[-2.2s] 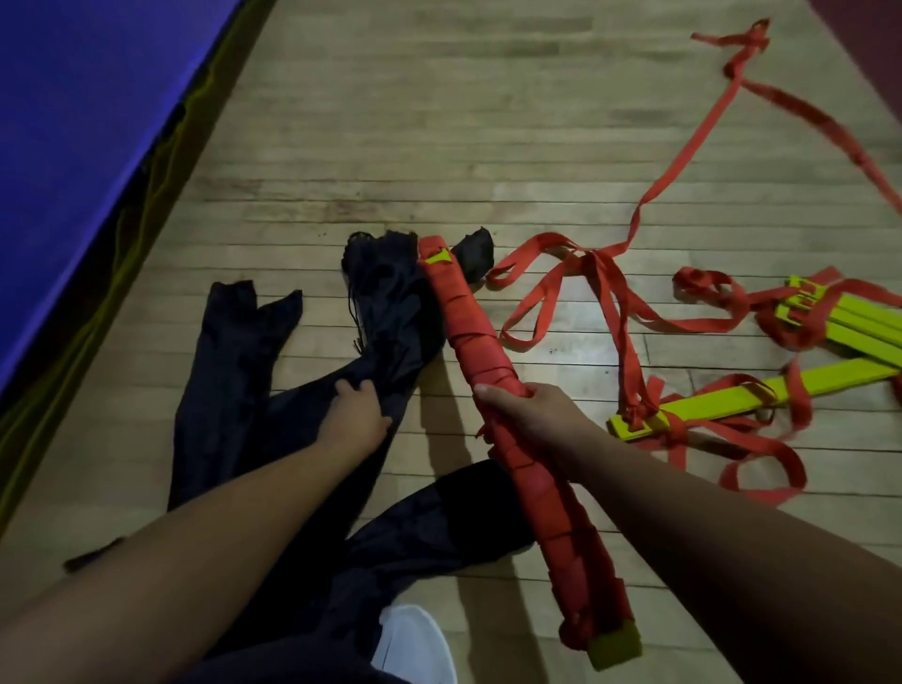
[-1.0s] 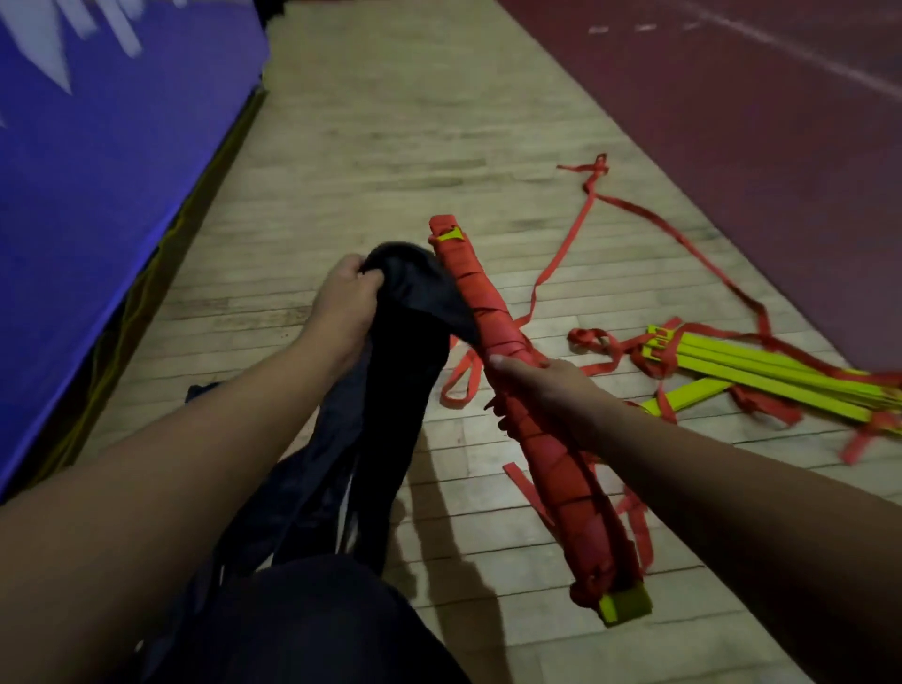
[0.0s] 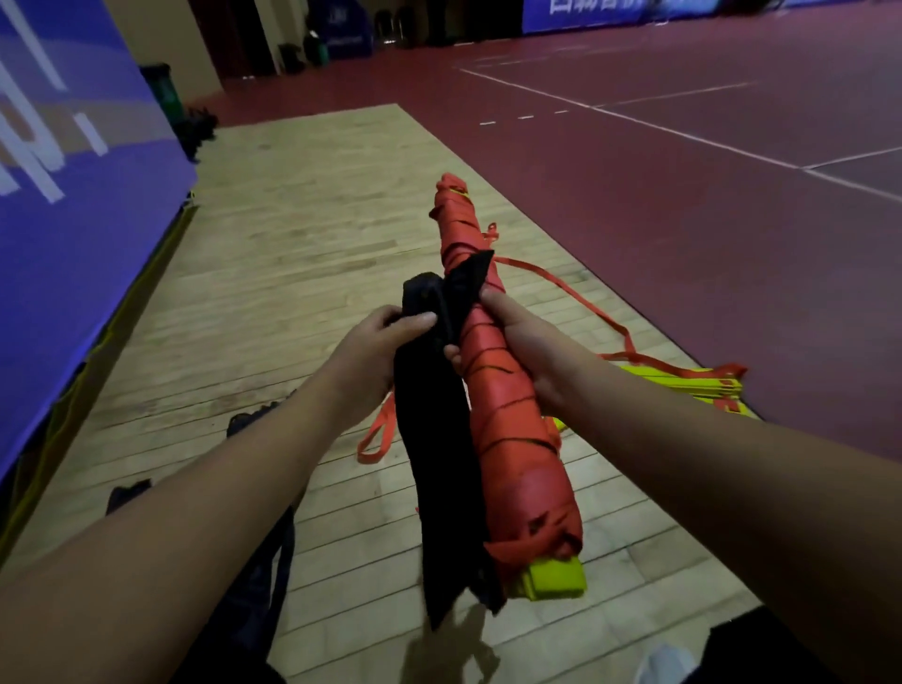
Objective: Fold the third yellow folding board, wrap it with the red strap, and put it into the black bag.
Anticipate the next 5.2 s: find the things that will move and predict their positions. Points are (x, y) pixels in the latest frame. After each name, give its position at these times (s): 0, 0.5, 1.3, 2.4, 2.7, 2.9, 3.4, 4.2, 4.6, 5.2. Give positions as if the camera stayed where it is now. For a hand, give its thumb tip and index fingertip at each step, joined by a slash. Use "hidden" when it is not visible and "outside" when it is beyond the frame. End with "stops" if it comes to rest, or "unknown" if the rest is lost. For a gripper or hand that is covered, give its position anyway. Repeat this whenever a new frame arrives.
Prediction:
yellow board bundle wrapped in red strap: (493, 374) (523, 378) (484, 352) (498, 346) (503, 349) (504, 354) (465, 350) (459, 366) (442, 403) (457, 464)
black fabric bag: (440, 430) (472, 408) (431, 422) (429, 404) (429, 416) (419, 417) (404, 424) (393, 442) (348, 407) (310, 436)
left hand: (438, 318)/(441, 321) (399, 332)/(399, 320) (406, 344)/(397, 324) (375, 328)/(389, 304) (366, 336)/(377, 342) (353, 330)/(369, 328) (376, 346)/(368, 356) (382, 365)/(383, 383) (286, 327)/(302, 335) (261, 326)/(263, 326)
right hand: (463, 291)/(440, 318) (479, 323)/(485, 351) (455, 299)/(449, 329) (469, 282)/(468, 312) (469, 291)/(475, 319) (469, 303)/(474, 326) (441, 309)/(439, 333) (430, 331)/(431, 353) (404, 372)/(411, 397) (406, 455)/(427, 459)

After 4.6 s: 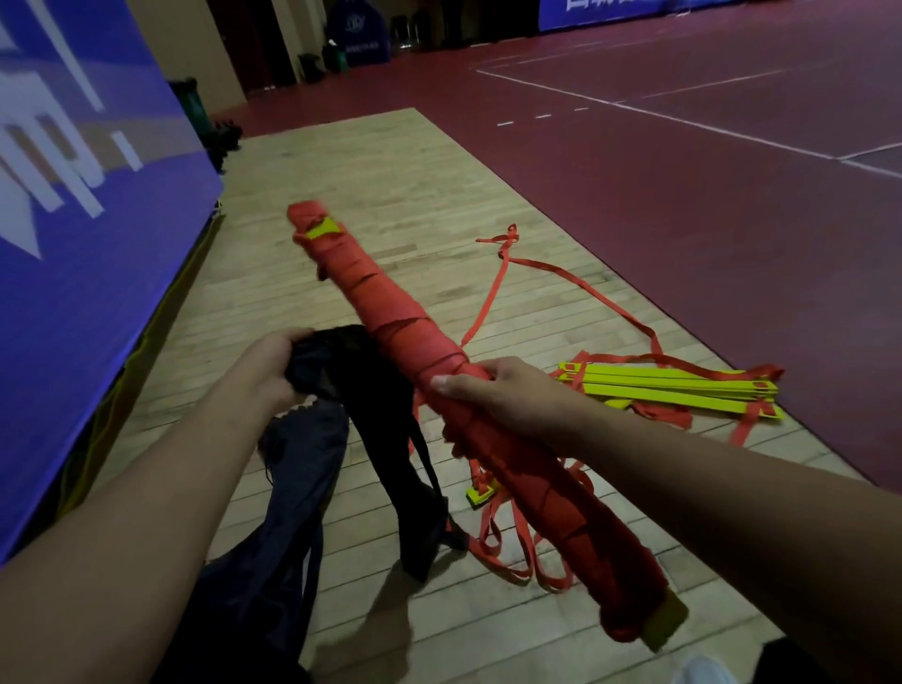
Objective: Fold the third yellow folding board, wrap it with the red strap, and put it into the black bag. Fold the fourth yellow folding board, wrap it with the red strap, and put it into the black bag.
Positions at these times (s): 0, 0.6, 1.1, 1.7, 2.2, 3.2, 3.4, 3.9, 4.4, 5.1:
yellow board bundle wrapped in red strap: (472, 412) (488, 472) (489, 469) (503, 449) (446, 366) hidden hidden hidden hidden hidden
black fabric bag: (381, 416) (339, 441) (362, 416) (447, 333) (506, 368) (423, 469) (417, 462) (312, 504) (294, 560) (285, 525)
long red strap: (507, 536) (507, 536) (507, 536) (507, 536) (507, 536) (507, 536) (507, 536) (507, 536) (507, 536) (429, 396)
left hand: (317, 336)/(333, 344) (293, 335)/(294, 334) (391, 353)/(408, 357) (445, 370)/(446, 387) (450, 376)/(439, 368) (323, 331)/(323, 344) (257, 292)/(290, 314) (305, 487)/(292, 450) (270, 513)/(240, 514) (484, 491)/(479, 476)
right hand: (435, 381)/(441, 405) (437, 463)/(457, 466) (430, 427)/(448, 449) (456, 370)/(454, 390) (501, 376)/(485, 377) (321, 440)/(339, 366) (305, 408)/(324, 367) (268, 363)/(314, 359) (289, 458)/(295, 465) (520, 466)/(526, 478)

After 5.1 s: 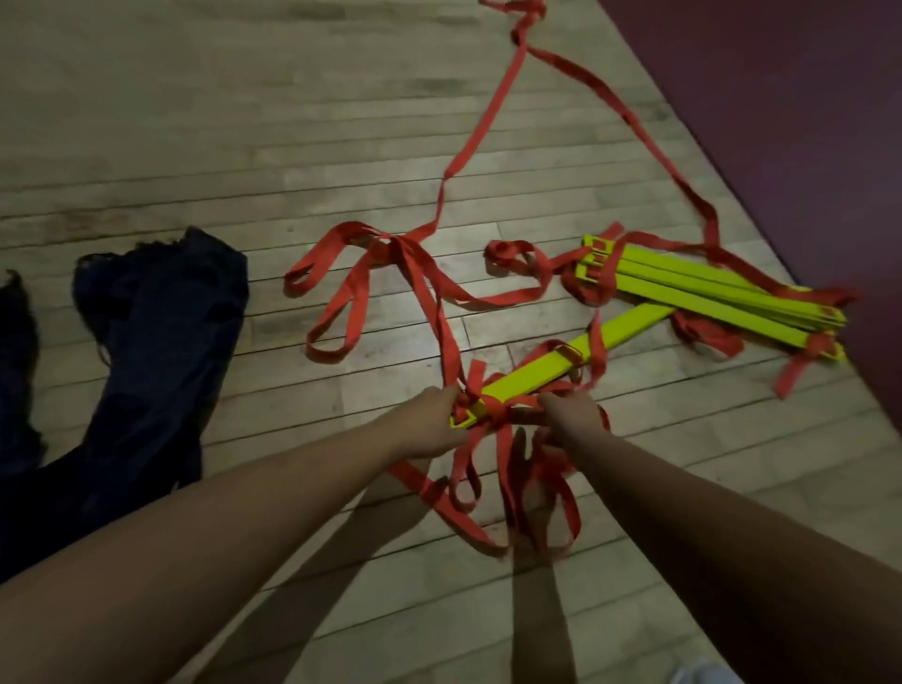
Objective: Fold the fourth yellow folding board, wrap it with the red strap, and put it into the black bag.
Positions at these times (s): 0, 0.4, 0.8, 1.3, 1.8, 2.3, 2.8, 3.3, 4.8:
yellow folding board: (564, 360) (565, 349) (528, 357) (479, 354) (558, 339) hidden (865, 367) outside outside
long red strap: (430, 303) (460, 316) (458, 326) hidden hidden hidden hidden hidden hidden
left hand: (473, 433)/(464, 402) (462, 417)/(436, 404) (416, 400)/(401, 382) (422, 465)/(284, 202) unknown
right hand: (530, 397)/(533, 413) (472, 396)/(469, 400) (466, 355)/(456, 376) (488, 311)/(471, 330) outside/(869, 440) outside/(784, 398) outside unknown

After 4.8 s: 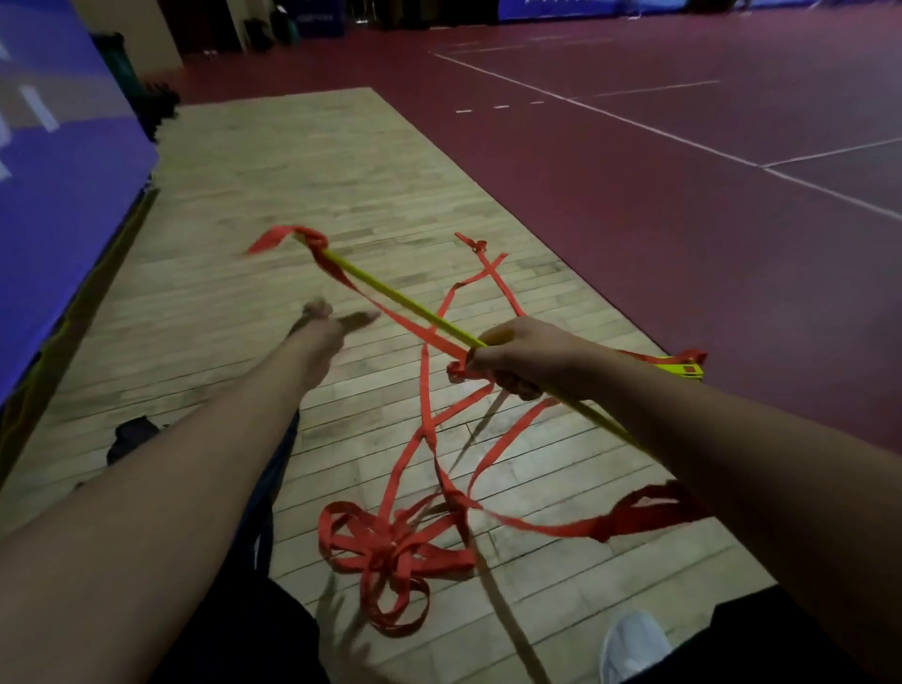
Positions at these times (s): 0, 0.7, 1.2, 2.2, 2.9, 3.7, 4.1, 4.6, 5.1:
yellow folding board: (479, 347) (582, 317) (537, 316) (461, 306) (536, 285) (489, 420) (501, 423) (504, 424) (509, 420)
long red strap: (409, 529) (408, 526) (386, 544) (376, 549) (390, 535) (393, 528) (392, 528) (383, 530) (380, 528)
left hand: (388, 318)/(338, 308) (179, 269)/(182, 268) (141, 435)/(131, 434) (452, 384)/(458, 366) (455, 401)/(431, 395) (373, 387)/(385, 369) (368, 376)/(376, 378) (343, 338)/(351, 360) (319, 346)/(319, 353)
right hand: (466, 364)/(470, 375) (552, 322)/(554, 330) (497, 292)/(503, 303) (440, 226)/(422, 274) (531, 247)/(516, 259) (426, 423)/(434, 404) (431, 433)/(434, 429) (421, 397)/(422, 395) (440, 432)/(434, 424)

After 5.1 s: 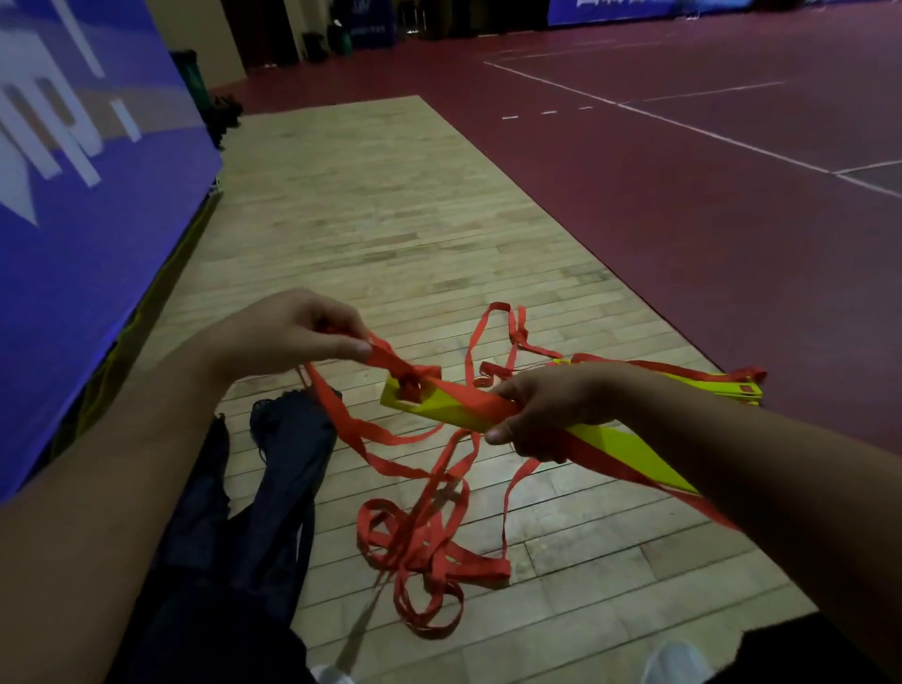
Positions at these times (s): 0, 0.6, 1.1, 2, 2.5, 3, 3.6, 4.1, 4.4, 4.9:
yellow folding board: (557, 430) (551, 425) (472, 359) (519, 411) (570, 421) (542, 406) (510, 401) (548, 408) (507, 400) (527, 404)
long red strap: (426, 529) (427, 529) (434, 527) (439, 526) (442, 524) stops
left hand: (377, 347)/(374, 354) (400, 352)/(421, 343) (427, 293)/(429, 325) (429, 289)/(431, 307) (452, 302)/(449, 342) (442, 289)/(453, 294) (432, 281)/(457, 291) (459, 303)/(454, 341) (435, 281)/(449, 298) (470, 307)/(464, 337)
right hand: (487, 437)/(480, 430) (463, 364)/(468, 394) (457, 366)/(458, 359) (441, 355)/(453, 360) (474, 350)/(476, 348) (490, 380)/(490, 385) (471, 333)/(480, 355) (478, 359)/(480, 358) (466, 368)/(466, 374) (484, 387)/(478, 361)

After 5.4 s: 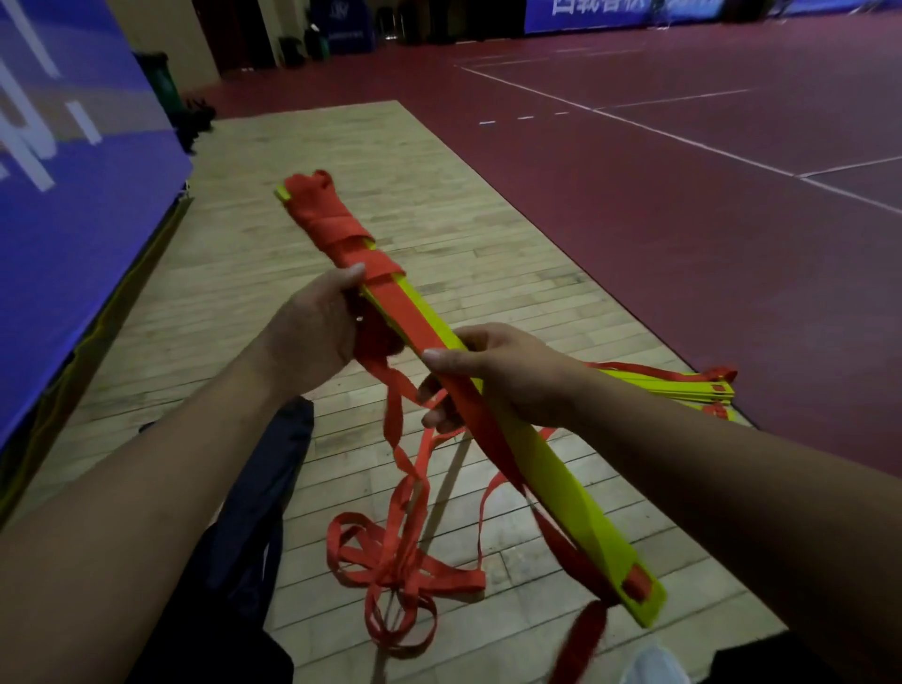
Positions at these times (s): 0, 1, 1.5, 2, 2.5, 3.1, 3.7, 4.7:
yellow folding board: (458, 381) (440, 384) (447, 371) (459, 367) (443, 382) (437, 368) (437, 368) (453, 369)
left hand: (373, 269)/(407, 291) (354, 263)/(371, 290) (379, 282)/(381, 307) (380, 286)/(402, 332) (374, 293)/(403, 309) (372, 282)/(404, 306) (393, 280)/(411, 313) (413, 299)/(412, 354)
right hand: (425, 361)/(418, 368) (422, 377)/(417, 383) (425, 366)/(444, 365) (440, 360)/(443, 361) (428, 384)/(434, 380) (424, 353)/(432, 379) (420, 358)/(436, 364) (441, 372)/(439, 361)

